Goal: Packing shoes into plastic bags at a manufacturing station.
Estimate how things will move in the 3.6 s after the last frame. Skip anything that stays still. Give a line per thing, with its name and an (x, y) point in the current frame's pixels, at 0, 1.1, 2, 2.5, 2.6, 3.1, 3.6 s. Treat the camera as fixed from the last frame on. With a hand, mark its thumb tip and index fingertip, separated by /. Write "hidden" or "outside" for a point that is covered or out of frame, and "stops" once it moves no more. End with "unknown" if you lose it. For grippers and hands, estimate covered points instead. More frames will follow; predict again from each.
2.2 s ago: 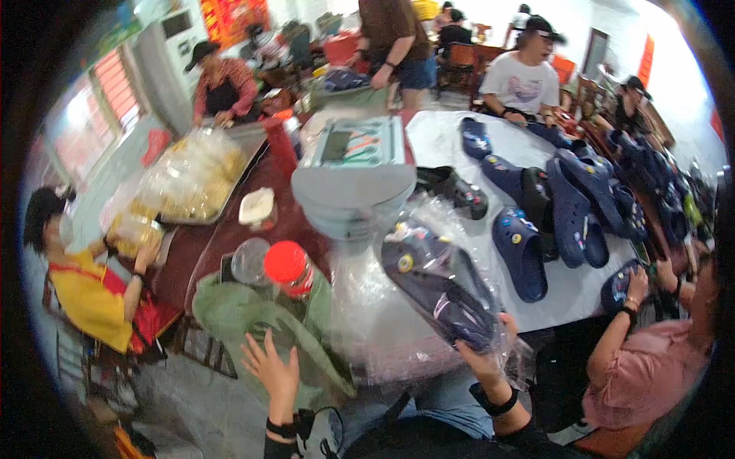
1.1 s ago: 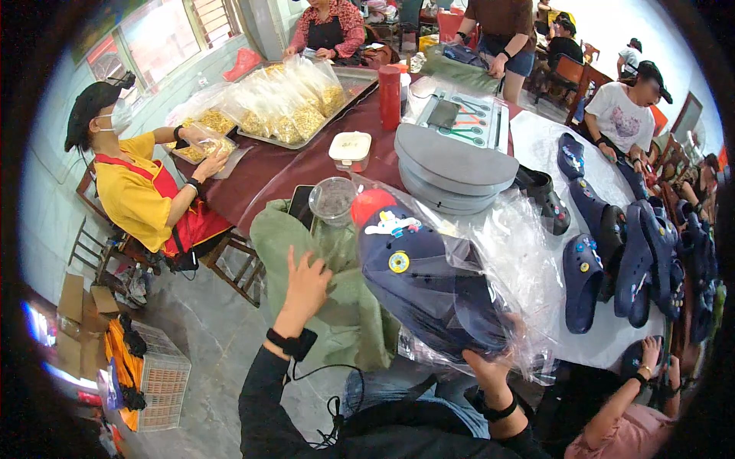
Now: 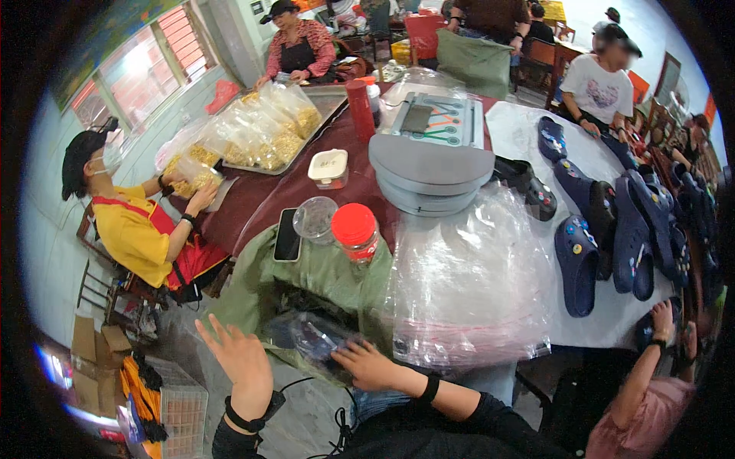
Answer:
navy clog with charms: (627, 241) (627, 241) (625, 238) (602, 235) (595, 228) (531, 259) (518, 268)
green woven sack: (299, 301) (318, 282) stops
left hand: (250, 342)/(244, 342) (437, 335)/(447, 313) (447, 336)/(457, 315) stops
right hand: (354, 378)/(332, 353) (476, 322)/(483, 305) (627, 272)/(617, 268) (605, 274)/(591, 264) (594, 277)/(579, 267) (542, 312)/(529, 303) (528, 319)/(524, 300)

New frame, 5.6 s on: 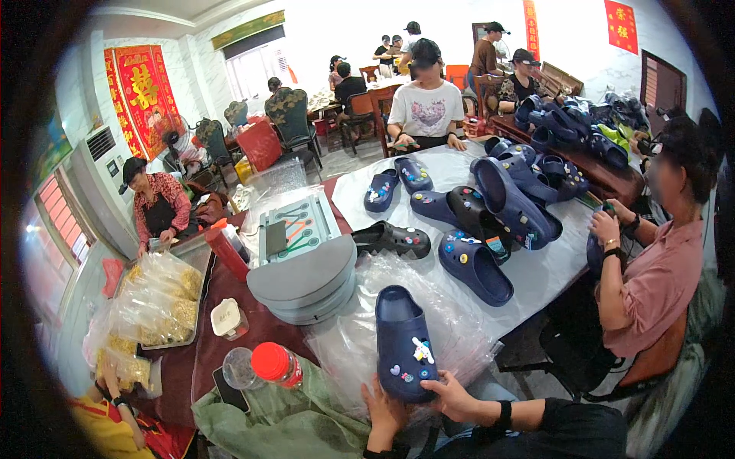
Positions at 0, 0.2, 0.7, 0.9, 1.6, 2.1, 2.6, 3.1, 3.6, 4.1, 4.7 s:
navy clog with charms: (404, 343) (389, 349) (389, 349) (389, 349) (387, 349) (422, 332) (429, 327) (429, 325) (441, 336) (465, 367) (454, 372)
clear plastic bag: (408, 333) (408, 333) (408, 333) (408, 333) (408, 333) (408, 333) (408, 333) (408, 333) (430, 328) (466, 321) (512, 317)
left hand: (414, 398)/(405, 375) (411, 397)/(401, 377) (417, 394)/(411, 374) (416, 392)/(409, 372) (418, 393)/(404, 371) (414, 395)/(406, 376) (414, 391)/(399, 369) (405, 388)/(391, 364) (397, 377)/(399, 366) (386, 346)/(387, 338) (393, 350)/(393, 331)
right hand: (421, 384)/(431, 374) (407, 394)/(412, 385) (417, 369)/(418, 350) (413, 368)/(419, 339) (389, 360)/(394, 330) (424, 338)/(440, 335) (428, 350)/(439, 324) (454, 358)/(450, 342) (485, 367)/(479, 359) (513, 381)/(503, 377) (472, 385)/(467, 389)

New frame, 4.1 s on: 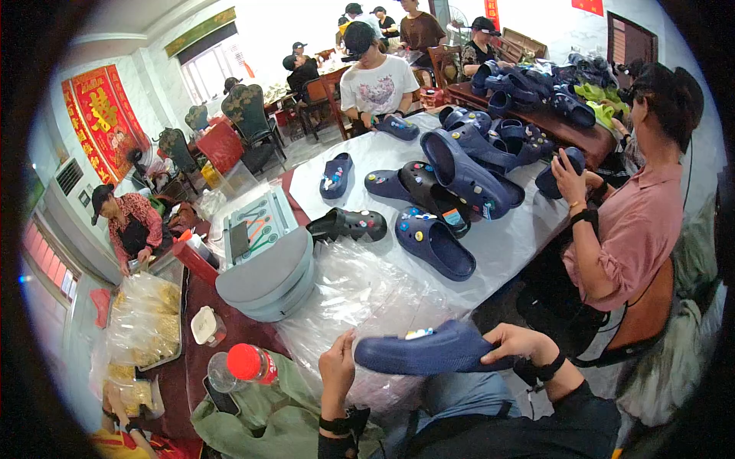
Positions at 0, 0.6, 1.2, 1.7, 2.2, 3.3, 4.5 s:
navy clog with charms: (430, 351) (417, 358) (393, 351) (385, 337) (378, 342) (377, 353) (380, 362)
clear plastic bag: (367, 324) (389, 322) (392, 318) (386, 314) (383, 317) (369, 319) (363, 319)
left hand: (349, 337)/(351, 329) (354, 341)/(352, 322) (357, 355)/(358, 334) (356, 352)/(345, 332) (354, 352)/(357, 332) (322, 369)/(300, 364) (313, 373)/(310, 372)
right hand: (481, 362)/(471, 358) (435, 370)/(435, 374) (402, 358)/(401, 368) (393, 351)/(406, 363) (384, 360)/(403, 365) (401, 350)/(395, 361) (404, 366)/(397, 374)

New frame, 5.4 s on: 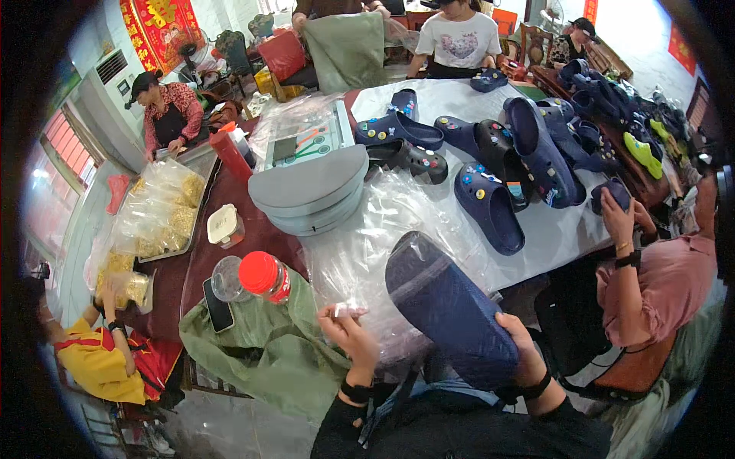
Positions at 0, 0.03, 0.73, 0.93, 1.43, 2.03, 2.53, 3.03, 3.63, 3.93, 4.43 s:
navy clog with charms: (450, 308) (452, 307) (443, 299) (450, 291) (437, 294) (453, 264) (429, 266) (438, 249) (434, 248) (433, 250) (427, 257)
clear plastic bag: (393, 262) (394, 261) (400, 261) (397, 261) (403, 257) (409, 245) (404, 264) (410, 250) (404, 257) (396, 243) (397, 248)
left hand: (336, 310)/(338, 308) (338, 311)/(340, 310) (413, 331)/(398, 327) (400, 320)/(387, 316) (423, 305)/(427, 282) (407, 310)/(413, 289) (407, 315)/(404, 301) (391, 306)/(387, 304) (422, 322)/(443, 307) (421, 318)/(434, 300) (397, 294)/(394, 300)
right hand: (493, 315)/(478, 324) (495, 314)/(479, 322) (473, 315)/(462, 320) (468, 320)/(460, 320) (446, 326)/(446, 322) (458, 293)/(450, 292) (428, 293)/(426, 299) (426, 282)/(421, 283) (441, 296)/(449, 290) (455, 271)/(443, 277) (439, 277)/(430, 282)

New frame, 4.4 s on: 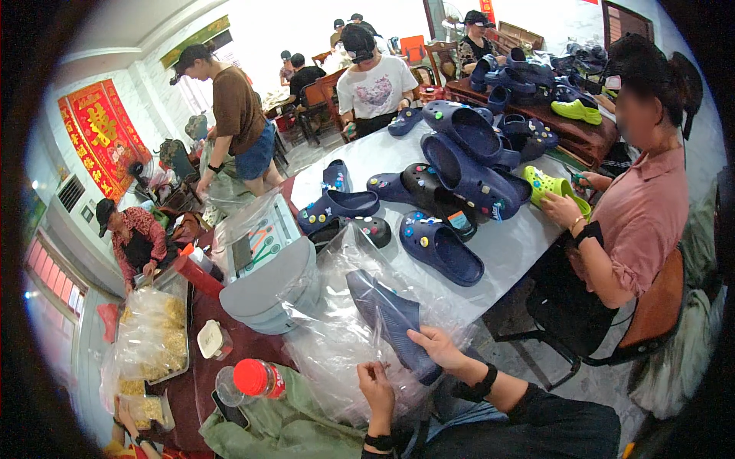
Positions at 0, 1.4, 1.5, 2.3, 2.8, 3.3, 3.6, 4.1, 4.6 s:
navy clog with charms: (393, 321) (392, 309) (394, 312) (388, 312) (394, 295) (387, 289) (378, 294) (363, 297) (363, 297)
left hand: (380, 362)/(380, 367) (393, 374)/(387, 367) (384, 374)/(379, 376) (381, 373)/(367, 361) (377, 380)/(366, 365) (392, 375)/(375, 361) (388, 372)/(378, 359) (390, 373)/(376, 359) (397, 371)/(378, 357)
right hand: (410, 335)/(406, 341) (415, 355)/(428, 330) (414, 355)/(425, 331) (411, 357)/(425, 332) (404, 343)/(414, 316) (397, 332)/(409, 305) (405, 338)/(420, 309) (465, 296)/(470, 277) (453, 289)/(462, 264)

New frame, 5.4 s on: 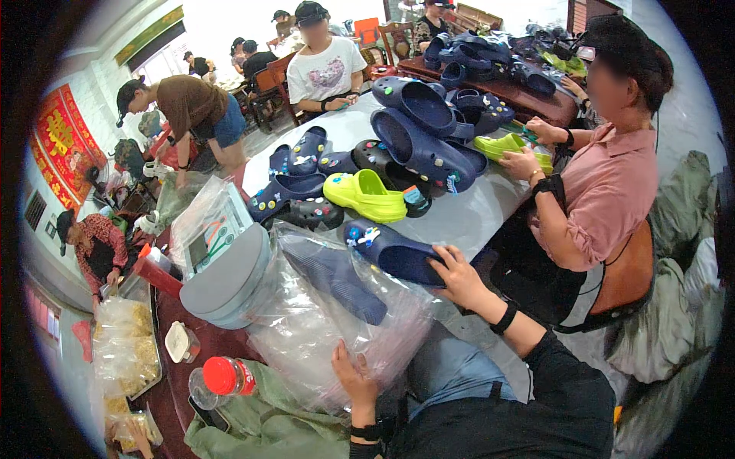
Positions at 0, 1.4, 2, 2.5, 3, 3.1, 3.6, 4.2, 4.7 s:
navy clog with charms: (334, 278) (334, 278) (334, 278) (334, 278) (334, 278) (334, 278) (334, 278) (301, 298) (293, 300)
navy clog with charms: (396, 254) (446, 352) (404, 337) (386, 333) (386, 329) (384, 326) (361, 314) (315, 329) (304, 326)
left hand: (362, 355)/(341, 342) (347, 348)/(342, 337) (353, 352)/(329, 338) (354, 343)/(328, 328) (363, 344)/(351, 324) (367, 344)/(354, 323) (376, 343)/(364, 323) (356, 362)/(341, 342) (353, 370)/(341, 352)
right hand: (438, 291)/(433, 261) (496, 315)/(479, 303) (464, 330)/(461, 311) (451, 345)/(445, 321) (454, 334)/(447, 313) (452, 331)/(445, 310) (420, 326)/(418, 305) (383, 366)/(363, 332) (366, 369)/(335, 339)

